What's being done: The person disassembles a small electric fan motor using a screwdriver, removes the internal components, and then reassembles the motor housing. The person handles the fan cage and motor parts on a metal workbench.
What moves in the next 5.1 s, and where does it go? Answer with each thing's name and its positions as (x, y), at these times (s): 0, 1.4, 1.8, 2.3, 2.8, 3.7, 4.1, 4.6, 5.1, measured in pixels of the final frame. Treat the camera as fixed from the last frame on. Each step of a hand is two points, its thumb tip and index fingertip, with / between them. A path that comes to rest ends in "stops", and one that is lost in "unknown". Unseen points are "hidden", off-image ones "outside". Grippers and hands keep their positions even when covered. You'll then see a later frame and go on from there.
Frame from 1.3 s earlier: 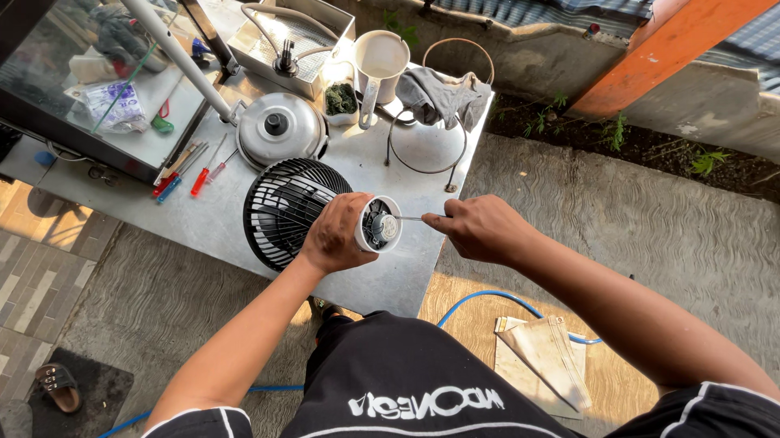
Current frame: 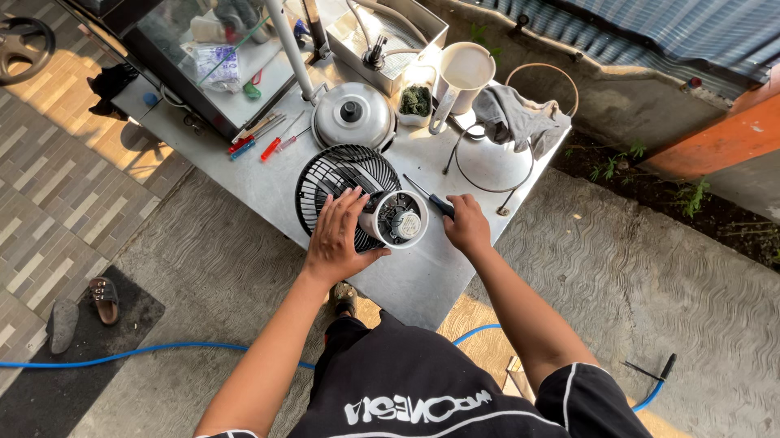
screwdriver with dark blue-black handle: (436, 201) hidden hidden hidden hidden (449, 212) stops
small metal screw: hidden hidden hidden hidden hidden hidden hidden (236, 254) (333, 281)
left hand: (391, 254)/(365, 196) (82, 254)/(78, 253) (60, 176)/(54, 174) (39, 37)/(30, 18) (70, 10)/outside (99, 34)/(84, 9) (124, 105)/(117, 90) (206, 246)/(204, 241) (331, 282)/(328, 275)
right hand: (446, 217)/(449, 197) (171, 214)/(142, 208) (130, 133)/(109, 125) (106, 11)/outside outside (121, 29)/(121, 26) (136, 112)/(144, 116) (254, 268)/(260, 268) (377, 343)/(383, 337)

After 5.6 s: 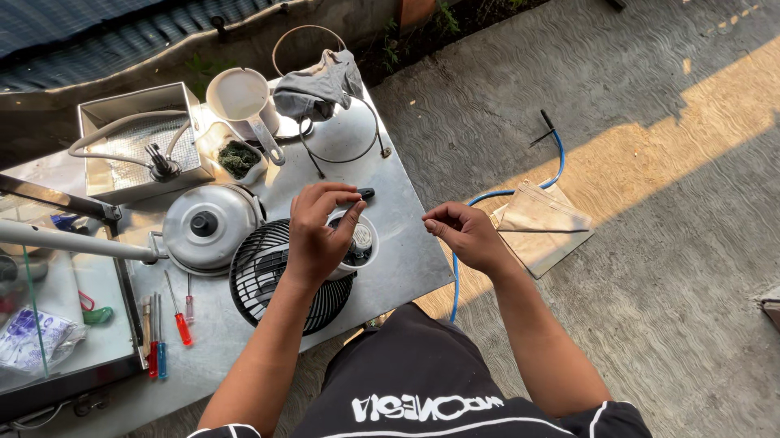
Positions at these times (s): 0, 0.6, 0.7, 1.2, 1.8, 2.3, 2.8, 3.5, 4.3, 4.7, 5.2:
small fan with black cage and white motor housing: (292, 270) (292, 270) (292, 270) (292, 270) (292, 270) (292, 270) (292, 270) (284, 261) (280, 251) stops
screwdriver with dark blue-black handle: (361, 193) (361, 193) (328, 188) (341, 171) (381, 194) (376, 245) (379, 245) (365, 179) (350, 181) (348, 175) (356, 177)
small metal screw: (363, 200) (317, 171) (316, 183) (340, 250) (369, 278) (360, 320) (355, 319) (335, 237) hidden hidden hidden
left hand: (362, 207)/(356, 201) (319, 178)/(311, 178) (317, 186)/(311, 189) (341, 253)/(336, 260) (375, 282)/(364, 280) (364, 325)/(357, 319) (364, 320)/(341, 311) (363, 249)/(295, 251) (364, 217)/(293, 232) (363, 213)/(291, 228) (361, 219)/(293, 222)
right hand: (429, 225)/(426, 222) (363, 190)/(355, 171) (356, 194)/(347, 173) (345, 170)/(345, 160) (388, 171)/(373, 148) (385, 227)/(372, 192) (386, 237)/(368, 215) (368, 186)/(353, 160) (351, 194)/(333, 169) (349, 189)/(332, 166) (362, 180)/(344, 148)

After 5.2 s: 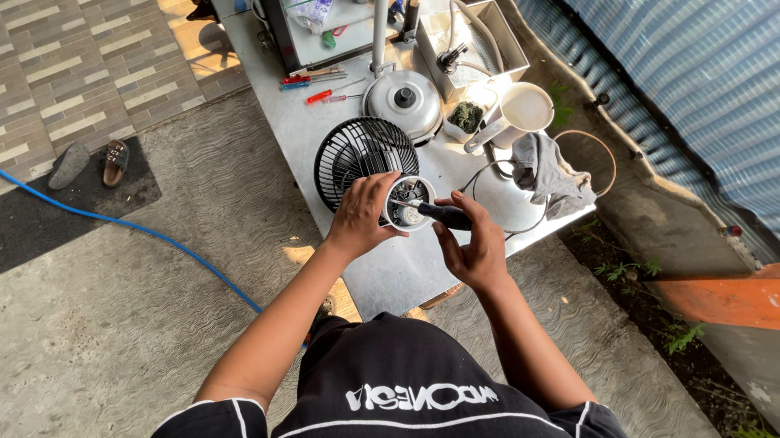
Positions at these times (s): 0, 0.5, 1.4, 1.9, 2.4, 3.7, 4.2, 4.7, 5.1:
small fan with black cage and white motor housing: (374, 173) (375, 171) (389, 170) stops
screwdriver with dark blue-black handle: (433, 212) (429, 218) (397, 232) (392, 243) (380, 243) (372, 227) (375, 231) (371, 229) (365, 232)
left hand: (407, 238)/(395, 172) (400, 226)/(399, 172) (395, 237)/(399, 188) (390, 232)/(395, 188) (385, 234)/(393, 186) (380, 235)/(389, 187) stops
right hand: (433, 221)/(455, 194) (431, 234)/(448, 216) (386, 240)/(422, 252) (386, 255)/(414, 263) (378, 259)/(394, 263) (369, 240)/(385, 230) (370, 238)/(388, 245) (363, 238)/(384, 221) (367, 248)/(375, 240)

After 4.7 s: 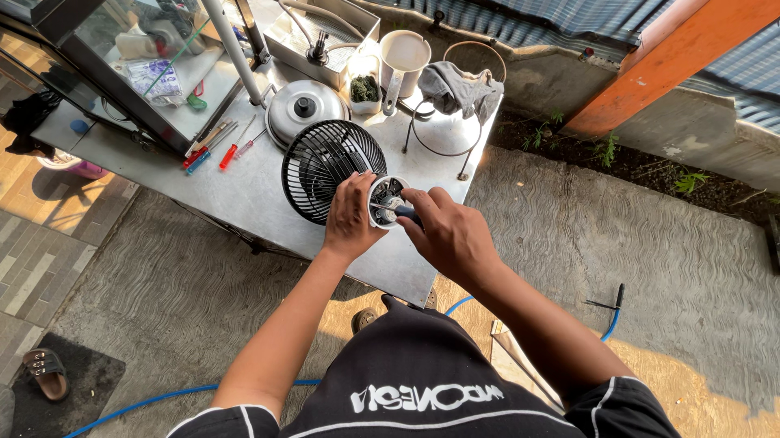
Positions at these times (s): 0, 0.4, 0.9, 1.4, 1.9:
right hand: (402, 223)/(409, 197) (411, 229)/(414, 217) (413, 237)/(420, 224) (410, 233)/(416, 228) (426, 241)/(407, 219)

